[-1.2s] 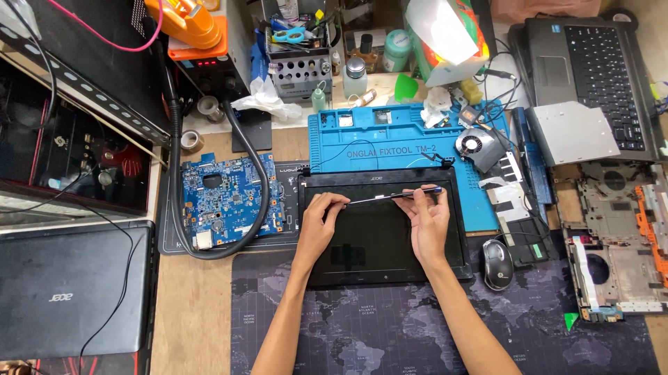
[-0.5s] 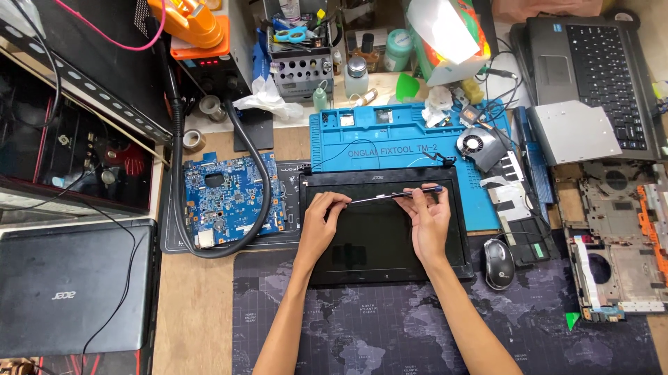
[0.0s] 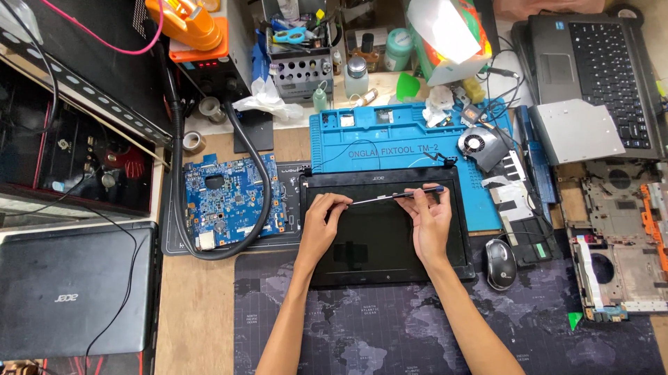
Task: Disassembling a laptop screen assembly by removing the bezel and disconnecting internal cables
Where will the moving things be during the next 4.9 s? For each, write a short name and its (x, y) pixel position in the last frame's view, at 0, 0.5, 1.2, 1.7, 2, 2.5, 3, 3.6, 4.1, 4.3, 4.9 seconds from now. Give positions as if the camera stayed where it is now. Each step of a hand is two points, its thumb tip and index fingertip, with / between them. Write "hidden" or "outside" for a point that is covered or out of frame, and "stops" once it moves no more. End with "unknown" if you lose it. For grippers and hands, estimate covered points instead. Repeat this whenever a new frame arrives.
slim dark precision screwdriver: (399, 195) (398, 196) (340, 161) (300, 156) (298, 161) (295, 162) (294, 161) (293, 161) (288, 160) (289, 122) (283, 90)
left hand: (343, 205)/(353, 205) (346, 207)/(354, 200) (296, 216)/(300, 203) (302, 215)/(303, 202) stops
right hand: (420, 192)/(428, 187) (417, 193)/(430, 186) (339, 162)/(355, 144) (303, 159)/(304, 141) (299, 155)/(299, 142) (293, 159)/(295, 148) (292, 154)/(293, 147) (285, 157)/(292, 146) (286, 158)/(280, 145) (293, 122)/(293, 114) (286, 99)/(285, 100)

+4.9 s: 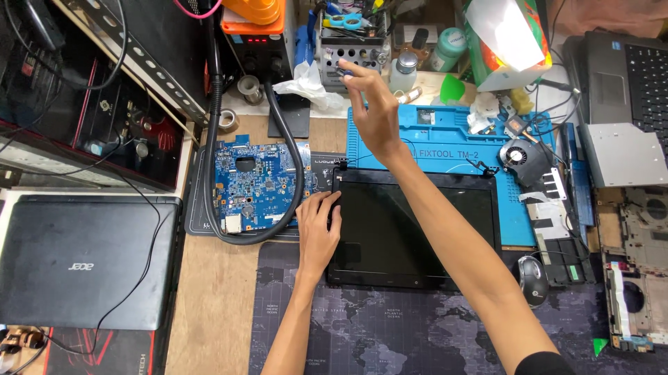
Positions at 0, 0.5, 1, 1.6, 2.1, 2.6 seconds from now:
slim dark precision screwdriver: (345, 74) (337, 78) (344, 70) (335, 66) hidden hidden
left hand: (337, 208)/(341, 194) (337, 208)/(341, 194) (337, 209)/(341, 195) (337, 209)/(341, 195) (341, 208)/(343, 196) (422, 224)/(431, 206)
right hand: (346, 84)/(347, 84) (333, 91)/(334, 88) (343, 82)/(342, 80) (346, 78)/(334, 67) (388, 210)/(388, 183) (428, 237)/(419, 223)

